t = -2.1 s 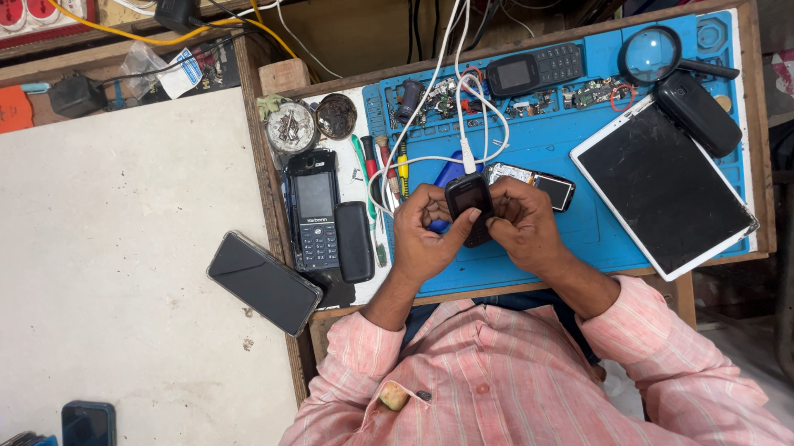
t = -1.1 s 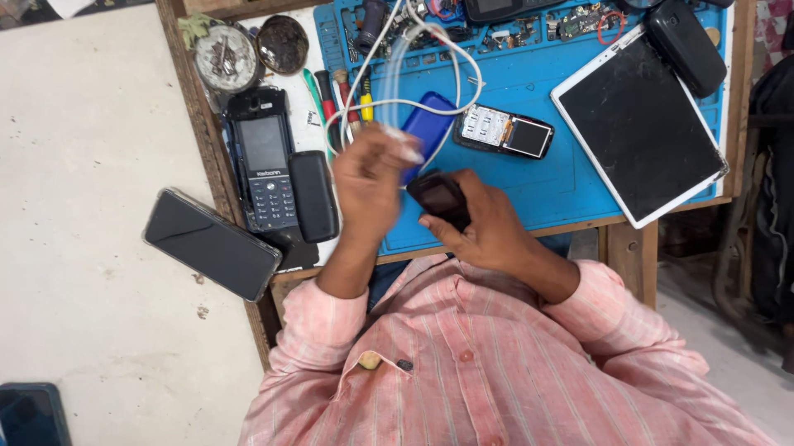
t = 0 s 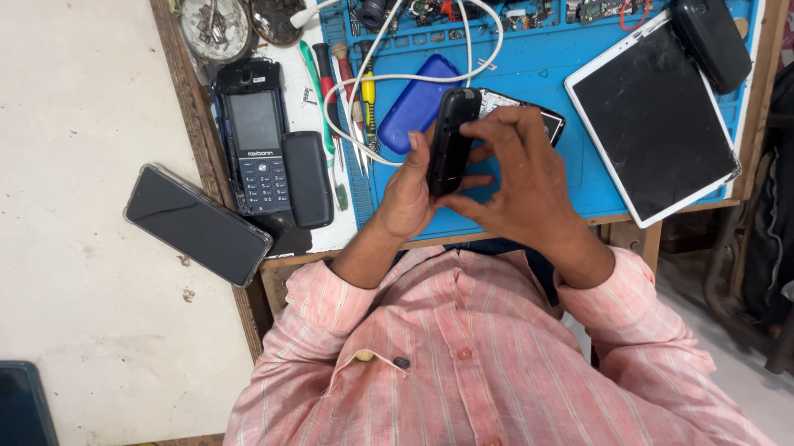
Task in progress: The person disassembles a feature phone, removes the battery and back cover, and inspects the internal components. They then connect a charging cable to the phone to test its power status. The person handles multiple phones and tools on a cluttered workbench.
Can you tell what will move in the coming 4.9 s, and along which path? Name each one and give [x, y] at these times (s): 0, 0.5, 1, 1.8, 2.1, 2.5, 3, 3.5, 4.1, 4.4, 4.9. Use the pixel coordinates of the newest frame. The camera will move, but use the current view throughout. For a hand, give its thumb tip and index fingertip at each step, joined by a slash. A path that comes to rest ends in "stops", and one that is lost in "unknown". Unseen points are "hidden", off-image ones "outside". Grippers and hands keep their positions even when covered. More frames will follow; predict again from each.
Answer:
black keypad feature phone: [452, 141] [458, 138] [489, 154] [485, 164] [505, 281] [461, 138] [394, 117] stops
phone battery: hidden hidden hidden hidden hidden [495, 177] [597, 164] [580, 148] [577, 142] stops
left hand: [409, 135]/[463, 107] [438, 145]/[474, 106] [474, 177]/[484, 136] [508, 196]/[468, 104] [534, 282]/[541, 187] [467, 170]/[486, 122] [485, 150]/[519, 92] [506, 153]/[503, 96] [507, 152]/[516, 122] [504, 147]/[515, 119] [511, 139]/[498, 67]
right hand: [442, 202]/[467, 127] [458, 178]/[467, 160] [491, 166]/[508, 165] [513, 165]/[521, 125] [585, 156]/[497, 136] [496, 184]/[465, 174] [569, 171]/[574, 147] [533, 149]/[556, 110] [537, 138]/[553, 103] [534, 139]/[552, 107] [550, 137]/[580, 90]

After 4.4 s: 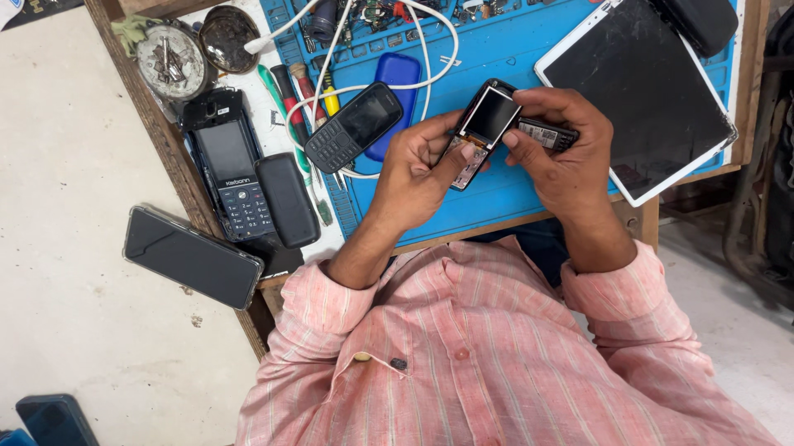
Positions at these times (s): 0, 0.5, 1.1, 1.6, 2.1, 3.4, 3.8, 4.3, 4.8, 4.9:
opened feature phone with exposed keypad board: [480, 134] [461, 113] [410, 119] [407, 131] [413, 131] [451, 121] [451, 127] [430, 130] [445, 127] [448, 128]
phone battery: [546, 134] [539, 137] [516, 122] [508, 123] [421, 147] hidden hidden hidden hidden hidden
left hand: [473, 145]/[483, 113] [472, 142]/[451, 66] [368, 102]/[425, 69] [377, 110]/[431, 81] [386, 113]/[431, 95] [440, 152]/[452, 90] [449, 157]/[463, 113] [440, 158]/[432, 109] [458, 154]/[441, 122] [459, 155]/[442, 124]
right hand: [504, 134]/[520, 98] [515, 134]/[539, 83] [511, 132]/[523, 109] [512, 126]/[507, 105] [428, 143]/[430, 123] [449, 192]/[494, 106] [454, 206]/[503, 114] [450, 203]/[482, 102] [472, 152]/[468, 136] [473, 151]/[468, 138]

